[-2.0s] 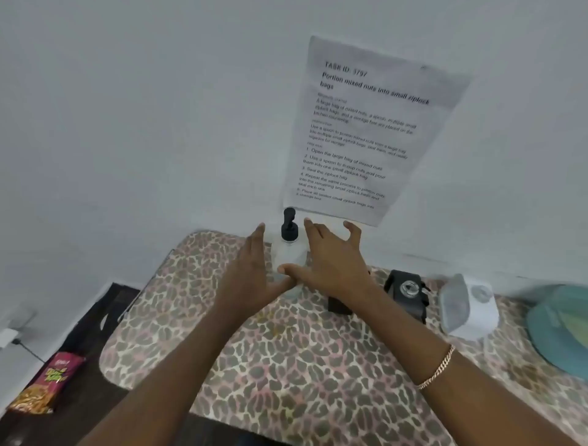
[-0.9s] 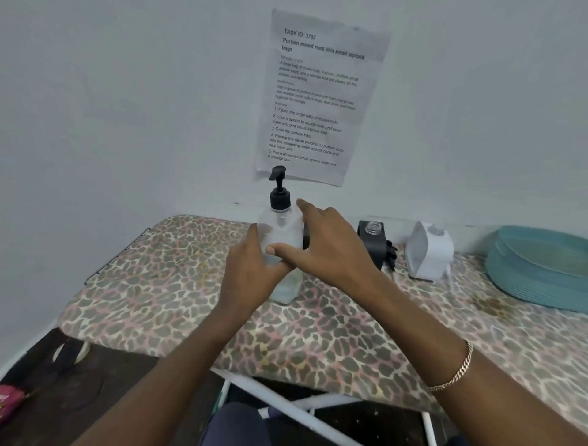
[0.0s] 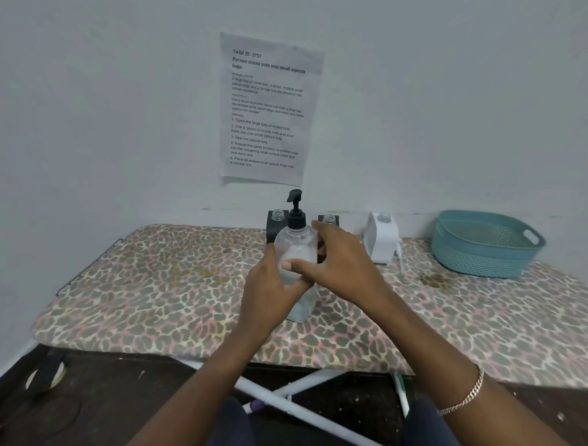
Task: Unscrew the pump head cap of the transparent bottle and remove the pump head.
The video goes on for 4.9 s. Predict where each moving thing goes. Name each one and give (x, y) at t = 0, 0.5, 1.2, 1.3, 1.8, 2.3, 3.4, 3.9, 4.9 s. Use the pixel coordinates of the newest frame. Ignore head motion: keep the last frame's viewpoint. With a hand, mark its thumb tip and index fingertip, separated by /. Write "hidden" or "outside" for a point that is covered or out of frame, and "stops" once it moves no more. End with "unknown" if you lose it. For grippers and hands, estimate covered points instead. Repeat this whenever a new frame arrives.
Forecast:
black pump head with long tube: (296, 215) (302, 216) (304, 215) (304, 215) (302, 219) (303, 218) (304, 217) (303, 218) (308, 200)
left hand: (312, 267)/(282, 241) (320, 264)/(287, 242) (317, 267)/(291, 243) (317, 267)/(292, 242) (310, 269)/(291, 239) (312, 269)/(290, 242) (309, 272)/(293, 245) (309, 272)/(292, 247) (319, 273)/(297, 243)
right hand: (283, 259)/(310, 221) (281, 226)/(311, 219) (285, 226)/(306, 223) (288, 225)/(310, 223) (298, 235)/(291, 208) (290, 235)/(296, 206) (304, 232)/(296, 210) (309, 229)/(297, 212) (299, 214)/(306, 190)

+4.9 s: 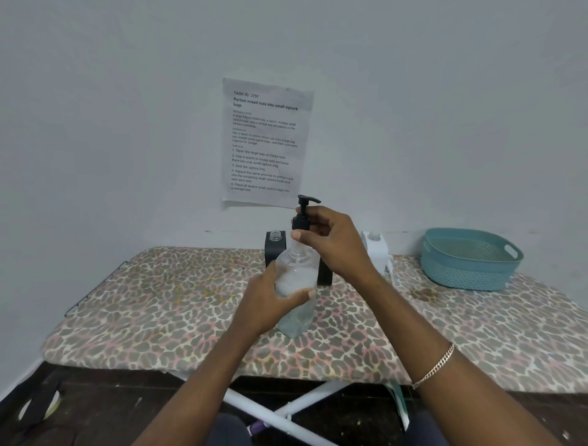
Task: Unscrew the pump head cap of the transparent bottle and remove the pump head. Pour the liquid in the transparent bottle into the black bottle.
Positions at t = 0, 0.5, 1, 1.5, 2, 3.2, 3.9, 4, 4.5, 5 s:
black pump head with long tube: (301, 221) (309, 160) (312, 86) (247, 132) (211, 219) (212, 275) stops
left hand: (313, 288)/(292, 260) (309, 223)/(291, 203) (304, 170)/(304, 171) (242, 207)/(242, 207) (210, 272)/(209, 276) (207, 300)/(194, 301) (288, 277)/(264, 256) (297, 283)/(268, 256) (312, 295)/(288, 258) (307, 292)/(287, 272)
right hand: (294, 233)/(299, 212) (303, 173)/(307, 147) (306, 98)/(312, 68) (242, 143)/(256, 128) (209, 223)/(218, 228) (217, 270)/(222, 265) (260, 205)/(260, 194) (267, 211)/(268, 201) (274, 258)/(276, 230) (275, 259)/(275, 226)

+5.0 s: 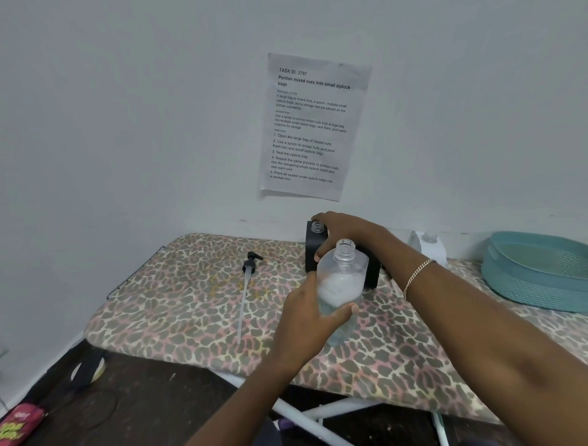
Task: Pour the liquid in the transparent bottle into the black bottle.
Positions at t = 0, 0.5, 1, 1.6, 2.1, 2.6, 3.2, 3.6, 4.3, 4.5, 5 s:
transparent bottle: (340, 291) (318, 294) (317, 304) (335, 290) stops
black bottle: (316, 245) (337, 222) (395, 268) (401, 319) (400, 317) (404, 317) (407, 318) stops
left hand: (356, 301)/(331, 274) (333, 303)/(308, 280) (332, 313)/(306, 288) (341, 304)/(321, 282) (339, 302)/(322, 279) (342, 306)/(325, 277) (336, 315)/(326, 283) (341, 314)/(333, 281) (331, 307)/(341, 276) (330, 308)/(343, 276) (328, 304)/(345, 273)
right hand: (315, 256)/(315, 220) (334, 241)/(332, 187) (386, 284)/(386, 221) (393, 335)/(400, 272) (391, 342)/(405, 276) (402, 348)/(403, 281) (393, 339)/(405, 295) stops

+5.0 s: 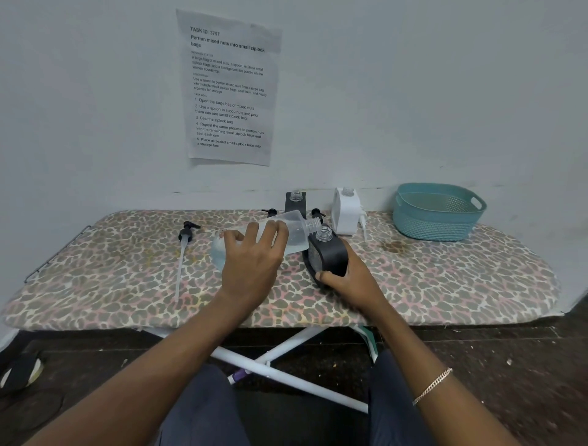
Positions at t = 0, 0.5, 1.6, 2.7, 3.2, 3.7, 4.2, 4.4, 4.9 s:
left hand: (257, 255)/(270, 224) (255, 246)/(272, 222) (251, 246)/(271, 222) stops

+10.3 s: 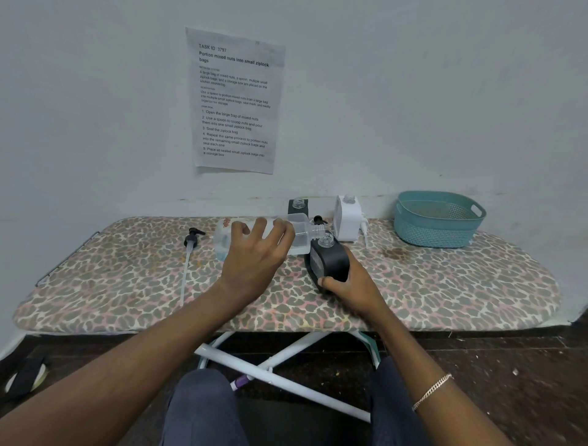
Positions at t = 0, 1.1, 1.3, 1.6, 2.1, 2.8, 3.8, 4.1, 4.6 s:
transparent bottle: (266, 236) (266, 237) (266, 236) (266, 236) (265, 236) (265, 236) (265, 238) (265, 241) (227, 237)
left hand: (251, 247)/(273, 227) (252, 247)/(274, 226) (252, 247)/(274, 226) (252, 246)/(274, 227) (252, 248)/(274, 227) (250, 248)/(274, 227) (251, 248)/(272, 228) (256, 257)/(272, 230) (240, 245)/(219, 226)

